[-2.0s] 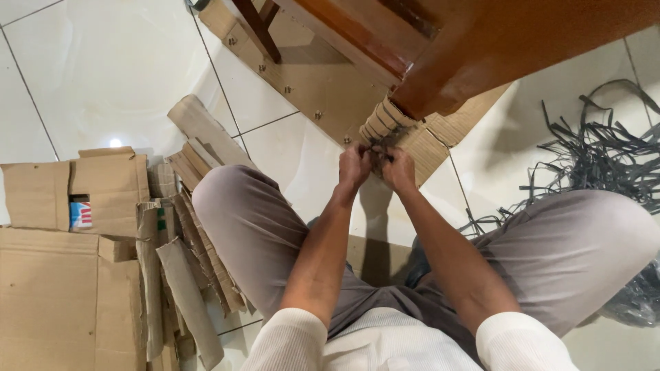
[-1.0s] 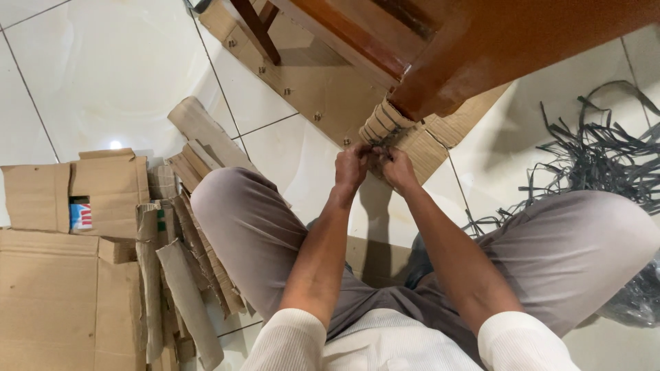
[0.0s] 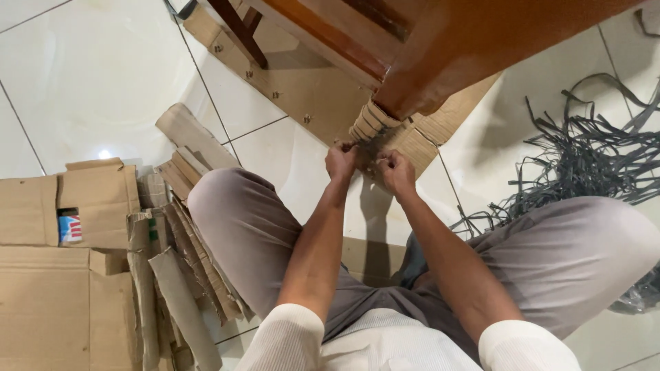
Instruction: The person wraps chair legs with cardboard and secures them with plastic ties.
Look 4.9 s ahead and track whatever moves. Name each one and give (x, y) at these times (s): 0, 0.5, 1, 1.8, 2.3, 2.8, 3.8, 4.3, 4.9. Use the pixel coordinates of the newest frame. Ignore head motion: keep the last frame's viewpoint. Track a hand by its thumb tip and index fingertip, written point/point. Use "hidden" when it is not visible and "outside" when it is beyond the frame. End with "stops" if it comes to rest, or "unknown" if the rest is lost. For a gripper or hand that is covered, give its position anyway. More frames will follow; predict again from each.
glossy wooden chair: (418, 49) (418, 49) (418, 49) (418, 49) (369, 9) outside outside outside outside
black plastic tie: (368, 156) (368, 157) (367, 171) (346, 208) (346, 208) (346, 208) (346, 208) (346, 208) hidden
left hand: (356, 145)/(352, 145) (363, 147)/(362, 150) (363, 148)/(359, 152) (300, 75)/(296, 63) outside outside outside (352, 116)/(319, 84) (577, 179)/(568, 94)
right hand: (382, 160)/(380, 156) (375, 165)/(372, 164) (372, 180)/(374, 181) (419, 116)/(415, 111) (405, 114)/(433, 60) (386, 127)/(397, 102) outside outside (647, 26)/(653, 5)

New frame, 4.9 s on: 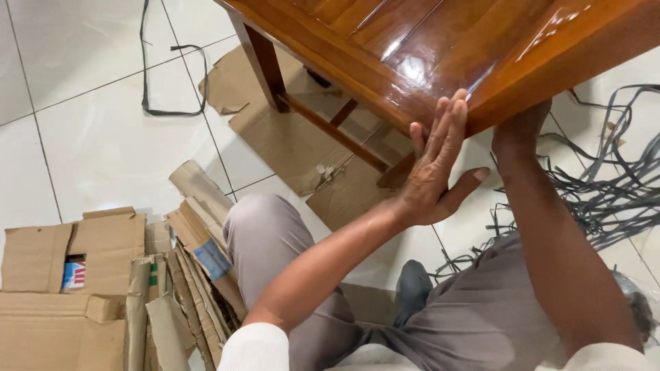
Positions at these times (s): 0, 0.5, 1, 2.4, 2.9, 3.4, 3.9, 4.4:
glossy wooden chair: (433, 57) (439, 63) (421, 68) (410, 64) stops
curled cardboard strip: (202, 191) (202, 191) (202, 191) (202, 191) (260, 150) (325, 158) (378, 149) (414, 176)
left hand: (481, 170)/(456, 107) (466, 149)/(486, 109) (406, 175)/(419, 152) (246, 237)/(212, 234) (301, 193)/(286, 193) (358, 225)/(340, 209) (377, 160)/(366, 139) (391, 182)/(397, 165)
right hand: (523, 76)/(528, 64) (511, 107)/(520, 84) (454, 133)/(451, 120) (325, 236)/(326, 231) (327, 199)/(325, 204) (340, 181)/(343, 167) (387, 181)/(389, 165) (424, 203)/(427, 189)

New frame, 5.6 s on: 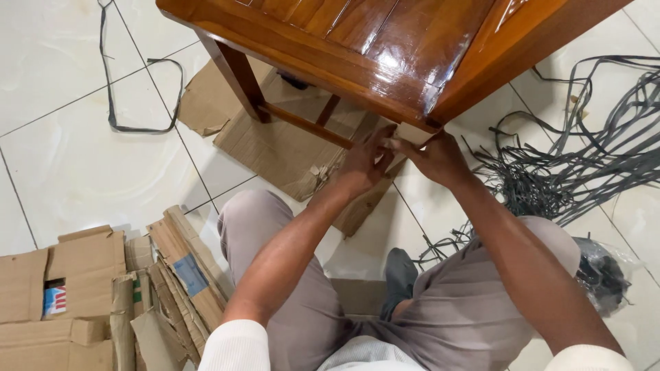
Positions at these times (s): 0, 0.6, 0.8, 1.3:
left hand: (392, 155)/(393, 129) (399, 168)/(398, 132) (400, 170)/(400, 138) (395, 165)/(392, 136)
right hand: (396, 145)/(404, 126) (395, 137)/(405, 134) (397, 140)/(419, 123) (396, 138)/(410, 131)

